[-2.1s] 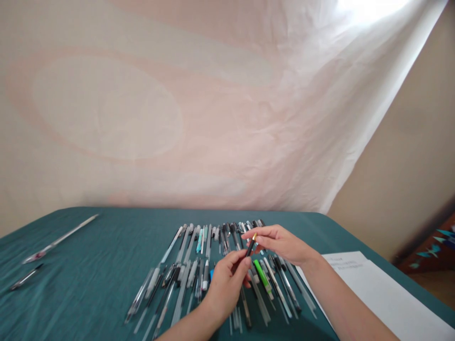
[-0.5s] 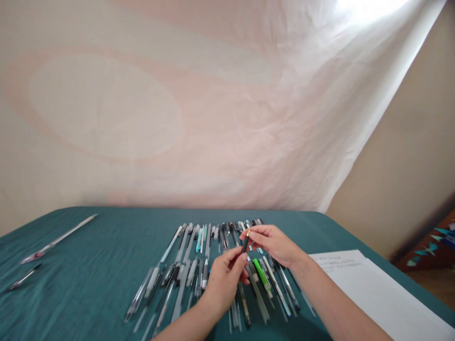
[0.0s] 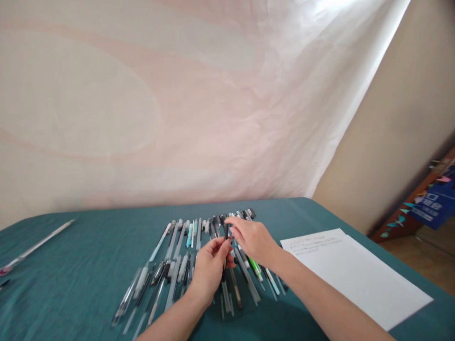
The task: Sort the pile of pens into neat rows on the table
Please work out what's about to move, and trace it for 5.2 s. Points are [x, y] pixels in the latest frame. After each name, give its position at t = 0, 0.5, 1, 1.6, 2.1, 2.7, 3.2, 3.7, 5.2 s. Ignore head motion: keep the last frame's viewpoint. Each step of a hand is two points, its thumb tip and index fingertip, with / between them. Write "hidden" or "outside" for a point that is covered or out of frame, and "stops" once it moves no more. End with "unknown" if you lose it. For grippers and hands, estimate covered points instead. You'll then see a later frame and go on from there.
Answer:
slim black pen: [227, 237] [252, 244] [345, 241] [351, 241] stops
left hand: [233, 242]/[233, 243] [241, 252]/[247, 248] [251, 274]/[260, 270] [252, 276]/[259, 275] stops
right hand: [232, 233]/[225, 226] [255, 241]/[251, 240] [330, 237]/[326, 239] [330, 241]/[332, 245] [330, 242]/[333, 248] stops

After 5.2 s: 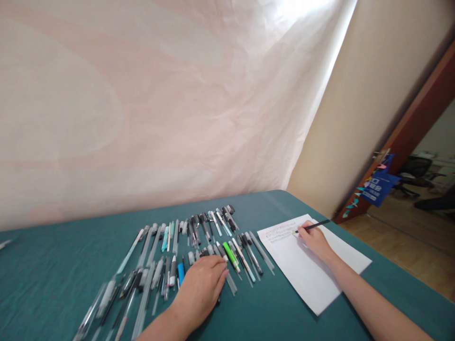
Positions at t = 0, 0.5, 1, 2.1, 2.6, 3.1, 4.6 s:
slim black pen: [314, 225] [314, 226] [314, 225] [253, 212] [234, 208] [231, 237] [226, 270]
small dark pen cap: hidden hidden hidden hidden [232, 209] [216, 229] [198, 252]
left hand: [226, 272]/[233, 268] [227, 272]/[232, 268] [226, 273]/[233, 268] [218, 261]/[225, 261] [214, 265]/[220, 265] [210, 250]/[210, 237] [200, 245]/[202, 242]
right hand: [300, 228]/[302, 234] [300, 229]/[302, 233] [300, 229]/[302, 234] [246, 212]/[245, 211] [235, 211]/[235, 208] [219, 236]/[220, 226] [214, 258]/[213, 262]

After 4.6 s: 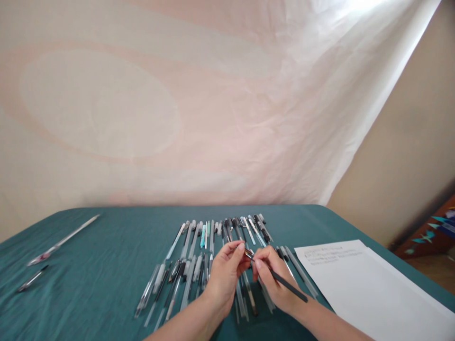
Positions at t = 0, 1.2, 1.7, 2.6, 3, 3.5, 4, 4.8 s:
slim black pen: [279, 278] [259, 244] [305, 216] [323, 223] stops
small dark pen cap: [247, 253] [237, 238] [294, 206] [313, 213] stops
left hand: [245, 246]/[244, 244] [229, 235]/[228, 233] [258, 271]/[262, 262] [259, 276]/[266, 270] [257, 273]/[263, 267] [253, 267]/[258, 262] stops
right hand: [259, 263]/[257, 267] [271, 248]/[270, 251] [313, 226]/[315, 232] [334, 234]/[332, 233] [328, 227]/[329, 224] [270, 230]/[269, 231] [271, 234]/[272, 237] [275, 238]/[277, 241]

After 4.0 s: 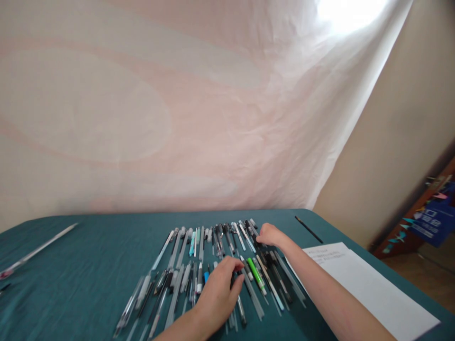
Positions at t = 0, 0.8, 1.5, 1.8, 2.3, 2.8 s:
translucent grey pen: [253, 234] [257, 235] [232, 250] [220, 248] [202, 241] [212, 245]
left hand: [242, 277]/[246, 271] [242, 278]/[247, 272] [240, 256]/[243, 254] [225, 245]/[230, 247] [208, 237]/[210, 236] [215, 241]/[219, 240]
right hand: [261, 240]/[262, 243] [265, 243]/[267, 247] [248, 264]/[249, 269] [250, 263]/[250, 268] [261, 262]/[260, 268] [260, 262]/[260, 269]

